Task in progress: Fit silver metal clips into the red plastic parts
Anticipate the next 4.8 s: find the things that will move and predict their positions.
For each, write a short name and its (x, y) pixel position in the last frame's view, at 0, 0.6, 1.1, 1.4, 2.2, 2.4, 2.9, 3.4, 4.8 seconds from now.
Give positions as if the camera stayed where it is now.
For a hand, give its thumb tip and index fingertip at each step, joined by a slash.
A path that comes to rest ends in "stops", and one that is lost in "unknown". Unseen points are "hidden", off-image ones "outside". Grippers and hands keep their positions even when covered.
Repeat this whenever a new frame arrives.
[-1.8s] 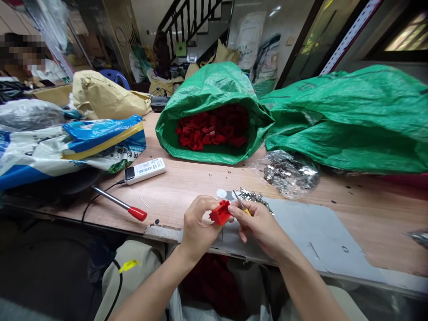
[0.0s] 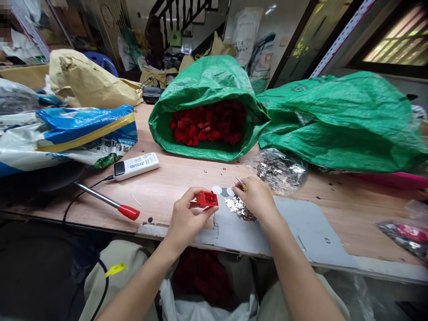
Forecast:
red plastic part: (207, 200) (209, 199) (209, 199) (208, 199) (210, 200) (213, 204) (214, 206) (217, 209) (214, 208)
small yellow-handled screwdriver: (242, 185) (232, 200) (233, 204) (232, 202) (235, 199) (237, 194) (236, 194) (237, 197) (235, 200)
left hand: (218, 206)/(210, 194) (218, 206)/(212, 195) (218, 206)/(212, 194) (218, 206)/(212, 194) (219, 207)/(213, 196) (220, 209)/(218, 198) (220, 210)/(222, 200) (223, 214)/(226, 202) (217, 209)/(222, 201)
right hand: (237, 187)/(237, 190) (228, 200)/(227, 203) (227, 203)/(226, 207) (228, 200)/(225, 204) (224, 203)/(226, 207) (222, 200)/(225, 202) (221, 201)/(221, 197) (224, 204)/(221, 196) (223, 202)/(225, 208)

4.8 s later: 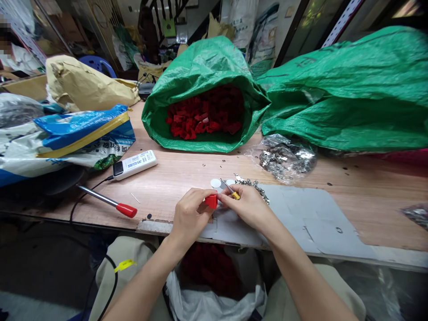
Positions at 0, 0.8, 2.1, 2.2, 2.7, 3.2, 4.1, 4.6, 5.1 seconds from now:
red plastic part: (211, 202) (212, 201) (219, 215) (219, 214) (219, 214) (219, 215) (219, 215) (219, 215) (220, 209)
small yellow-handled screwdriver: (233, 193) (233, 193) (248, 222) (248, 223) (245, 221) (245, 219) (241, 217) (240, 217) (245, 214)
left hand: (215, 203)/(219, 194) (216, 206)/(218, 194) (224, 222)/(223, 214) (225, 222)/(224, 214) (224, 223)/(223, 213) (224, 223)/(224, 212) (224, 222)/(224, 212) (223, 222)/(223, 213) (221, 217)/(225, 205)
right hand: (220, 194)/(223, 201) (221, 196)/(222, 203) (241, 222)/(234, 222) (240, 222)/(232, 221) (239, 220)/(230, 217) (237, 218)/(232, 221) (233, 217)/(230, 216) (230, 215)/(228, 212) (238, 214)/(238, 216)

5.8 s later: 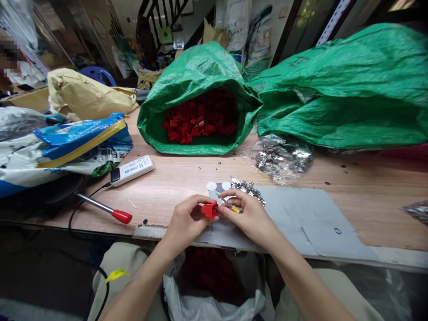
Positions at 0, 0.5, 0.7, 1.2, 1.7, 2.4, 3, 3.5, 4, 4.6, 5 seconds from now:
small yellow-handled screwdriver: (231, 207) (230, 208) (230, 208) (232, 207) (230, 209) (244, 223) (239, 222) stops
left hand: (217, 217)/(215, 205) (219, 219)/(216, 207) (219, 219)/(213, 208) (220, 221)/(214, 210) (219, 220)/(217, 211) (217, 224)/(217, 214) stops
right hand: (219, 206)/(218, 197) (219, 207)/(217, 198) (217, 207)/(218, 200) (220, 206)/(222, 203) (222, 209)/(220, 203) (237, 222)/(232, 223) (233, 220)/(227, 223) stops

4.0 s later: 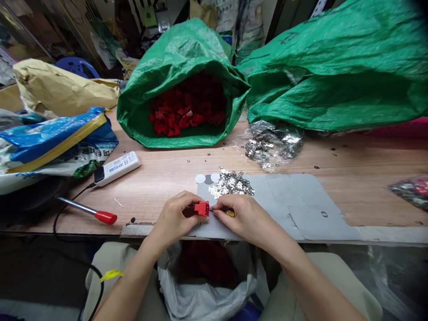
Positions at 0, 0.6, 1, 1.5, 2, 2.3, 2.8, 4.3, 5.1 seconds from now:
red plastic part: (202, 209) (202, 209) (202, 209) (202, 209) (201, 206) (179, 197) (180, 196) hidden hidden
small yellow-handled screwdriver: (227, 212) (225, 212) (226, 211) (226, 211) (225, 211) (222, 204) hidden hidden hidden
left hand: (206, 215)/(204, 207) (206, 216)/(204, 208) (206, 216)/(204, 207) (207, 216)/(204, 207) (207, 213)/(201, 200) (179, 189)/(180, 189) (174, 182)/(186, 202) unknown
right hand: (219, 210)/(217, 216) (219, 211)/(218, 219) (218, 211)/(215, 217) (221, 212)/(217, 219) (215, 212)/(214, 216) (213, 203)/(204, 192) (194, 210)/(180, 191) unknown

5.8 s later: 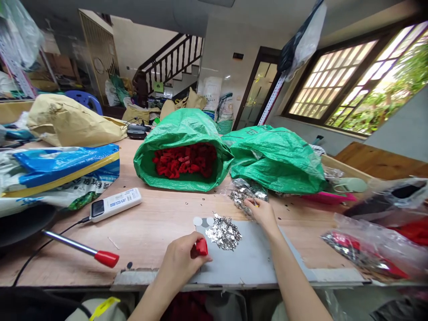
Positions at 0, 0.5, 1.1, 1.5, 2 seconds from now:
red plastic part: (201, 248) (203, 248) (202, 248) (190, 230) (194, 236)
small yellow-handled screwdriver: hidden hidden hidden (231, 215) (217, 230)
left hand: (206, 257)/(204, 245) (204, 257)/(206, 246) (204, 255)/(206, 247) (198, 235)/(192, 228) (201, 237)/(197, 230)
right hand: (246, 200)/(245, 203) (243, 202)/(241, 200) (240, 197)/(242, 199) (227, 207)/(229, 210) (202, 227)/(203, 232)

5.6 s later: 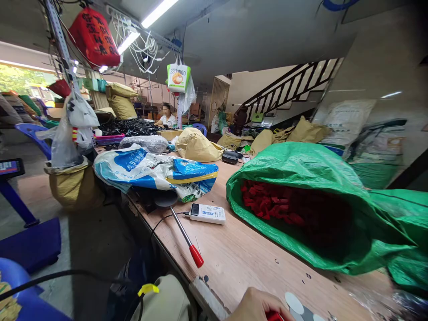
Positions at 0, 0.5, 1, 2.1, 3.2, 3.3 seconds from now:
red plastic part: hidden outside (270, 312) outside stops

